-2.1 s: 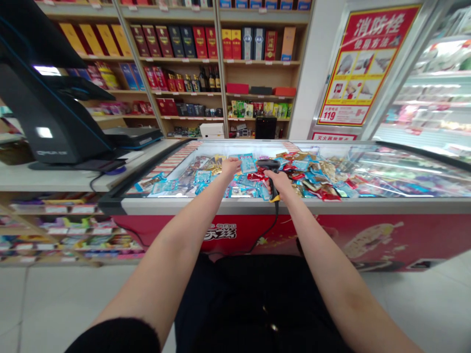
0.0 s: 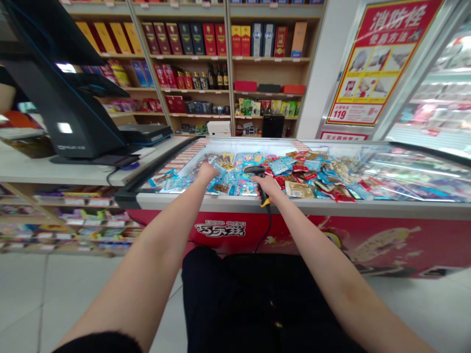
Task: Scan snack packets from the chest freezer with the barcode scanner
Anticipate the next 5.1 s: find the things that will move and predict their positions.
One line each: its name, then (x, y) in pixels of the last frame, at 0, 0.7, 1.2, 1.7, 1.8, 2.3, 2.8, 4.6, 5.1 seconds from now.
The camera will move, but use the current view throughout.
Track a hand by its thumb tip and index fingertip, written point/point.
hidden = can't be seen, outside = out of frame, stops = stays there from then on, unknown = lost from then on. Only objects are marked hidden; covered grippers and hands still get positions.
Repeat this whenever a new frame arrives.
black and yellow barcode scanner: (260, 180) (271, 171) (275, 170) (275, 170) (276, 170) (288, 170) (316, 169) (263, 182) (271, 178)
blue snack packet: (217, 171) (248, 163) (253, 164) (253, 164) (253, 164) (261, 159) (293, 158) hidden hidden
gold snack packet: hidden hidden hidden hidden hidden hidden hidden (226, 163) (253, 160)
left hand: (219, 175)/(216, 170) (252, 169)/(248, 164) (257, 169)/(255, 165) (257, 169)/(255, 165) (257, 169)/(254, 165) (262, 163)/(256, 160) (293, 163)/(292, 155) (226, 167)/(223, 163) (249, 163)/(244, 161)
right hand: (250, 179)/(255, 182) (263, 168)/(266, 174) (267, 167)/(271, 174) (268, 167)/(272, 175) (268, 168)/(272, 175) (280, 167)/(284, 173) (310, 165)/(312, 171) (252, 178)/(259, 183) (262, 177)/(268, 181)

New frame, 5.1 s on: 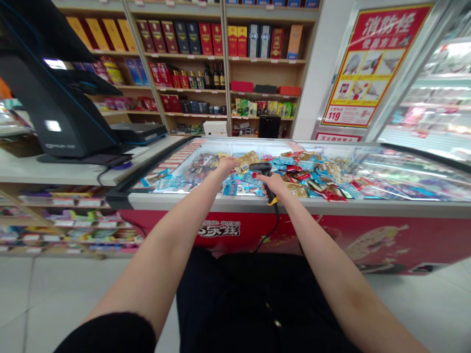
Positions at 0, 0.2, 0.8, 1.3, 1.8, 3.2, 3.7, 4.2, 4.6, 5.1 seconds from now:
black and yellow barcode scanner: (265, 178) (267, 178) (269, 179) (275, 177) (309, 172) (253, 180) (253, 181) (257, 179) (258, 179) (262, 179)
gold snack packet: (247, 160) (252, 159) (252, 160) (255, 160) (286, 153) hidden hidden hidden hidden hidden
blue snack packet: hidden hidden hidden hidden hidden (221, 181) (227, 163) (233, 159) (236, 159) (240, 159)
left hand: (244, 163)/(239, 161) (248, 164)/(243, 161) (251, 161)/(245, 160) (254, 162)/(249, 159) (282, 158)/(284, 152) (224, 184)/(222, 176) (224, 166)/(223, 166) (237, 161)/(228, 162) (236, 163)/(229, 163) (242, 161)/(233, 162)
right hand: (256, 177)/(262, 181) (258, 178)/(264, 182) (261, 179)/(266, 183) (266, 176)/(271, 180) (301, 168)/(306, 173) (243, 180)/(248, 183) (243, 181)/(249, 183) (249, 178)/(253, 180) (248, 179)/(254, 183) (254, 177)/(258, 183)

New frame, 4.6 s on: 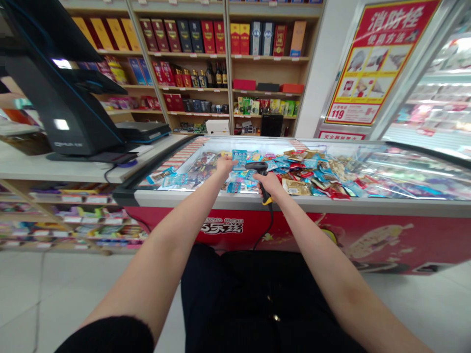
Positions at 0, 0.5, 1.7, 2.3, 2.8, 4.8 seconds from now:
black and yellow barcode scanner: (261, 176) (265, 177) (305, 171) (253, 182) (255, 182) (286, 171)
blue snack packet: (239, 157) (243, 157) (283, 161) hidden hidden hidden
blue snack packet: hidden hidden hidden (220, 186) (226, 177) (259, 157)
left hand: (240, 161)/(233, 161) (245, 159)/(236, 160) (280, 165)/(281, 157) (227, 185)/(224, 177) (223, 182)/(222, 175) (262, 160)/(254, 157)
right hand: (252, 177)/(257, 181) (257, 174)/(262, 181) (298, 168)/(302, 173) (243, 182)/(249, 186) (245, 182)/(250, 186) (279, 169)/(282, 175)

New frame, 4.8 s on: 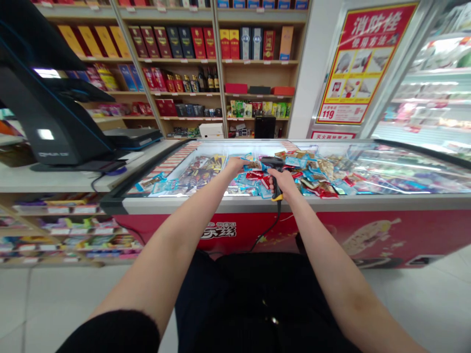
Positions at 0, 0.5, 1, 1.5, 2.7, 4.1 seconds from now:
black and yellow barcode scanner: (274, 173) (293, 172) (276, 178) (252, 185) (246, 185) (260, 185)
blue snack packet: (249, 160) (275, 161) hidden hidden hidden hidden
blue snack packet: hidden hidden hidden hidden (224, 170) (247, 178)
left hand: (252, 162)/(244, 160) (274, 169)/(275, 167) (255, 169)/(256, 166) unknown
right hand: (268, 171)/(271, 177) (287, 169)/(290, 174) (270, 176)/(273, 181) (244, 183)/(248, 188) (237, 185)/(242, 190) (253, 182)/(256, 187)

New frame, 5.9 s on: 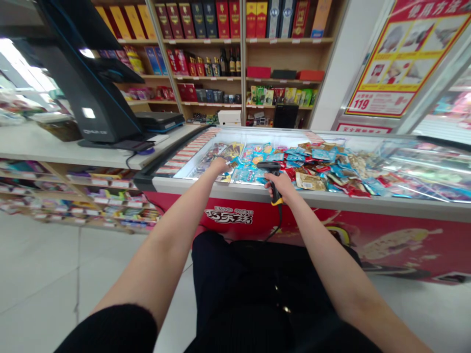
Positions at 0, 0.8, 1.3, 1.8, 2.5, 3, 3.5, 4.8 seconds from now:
black and yellow barcode scanner: (273, 177) (277, 171) (280, 172) (290, 169) (281, 174) (271, 175) (271, 171) (307, 170)
brown and gold snack packet: (229, 164) (255, 155) (258, 155) (269, 154) hidden hidden hidden hidden
blue snack packet: hidden hidden hidden hidden hidden (238, 173) (248, 158) (272, 163)
left hand: (231, 169)/(229, 165) (256, 152)/(248, 153) (255, 153)/(249, 154) (267, 154)/(262, 154) (243, 170)/(242, 162) (241, 177)/(238, 171) (247, 158)/(239, 159) (272, 171)/(264, 156)
right hand: (265, 175)/(268, 178) (268, 172)/(272, 175) (271, 173)/(276, 177) (280, 170)/(286, 174) (272, 172)/(277, 178) (262, 175)/(267, 178) (261, 167)/(267, 174) (298, 164)/(300, 170)

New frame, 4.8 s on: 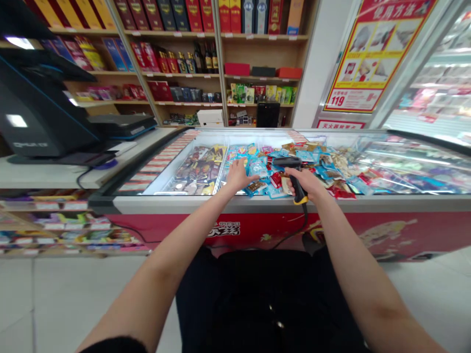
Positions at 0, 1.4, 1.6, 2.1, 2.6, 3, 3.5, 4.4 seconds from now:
black and yellow barcode scanner: (293, 176) (297, 176) (299, 174) (298, 172) (285, 168) (263, 165) (258, 164) (251, 173)
blue snack packet: hidden hidden hidden (247, 159) (237, 157) (235, 165) (238, 164) (225, 164)
left hand: (257, 178)/(248, 162) (260, 167)/(263, 162) (255, 162)/(254, 157) (250, 164)/(241, 158) (239, 159)/(233, 158) (236, 164)/(232, 163) (240, 164)/(235, 163) (223, 169)/(224, 168)
right hand: (283, 170)/(286, 176) (296, 170)/(290, 177) (301, 167)/(292, 173) (300, 166)/(292, 170) (280, 161)/(278, 168) (254, 167)/(258, 166) (248, 168)/(252, 166) (242, 172)/(246, 175)

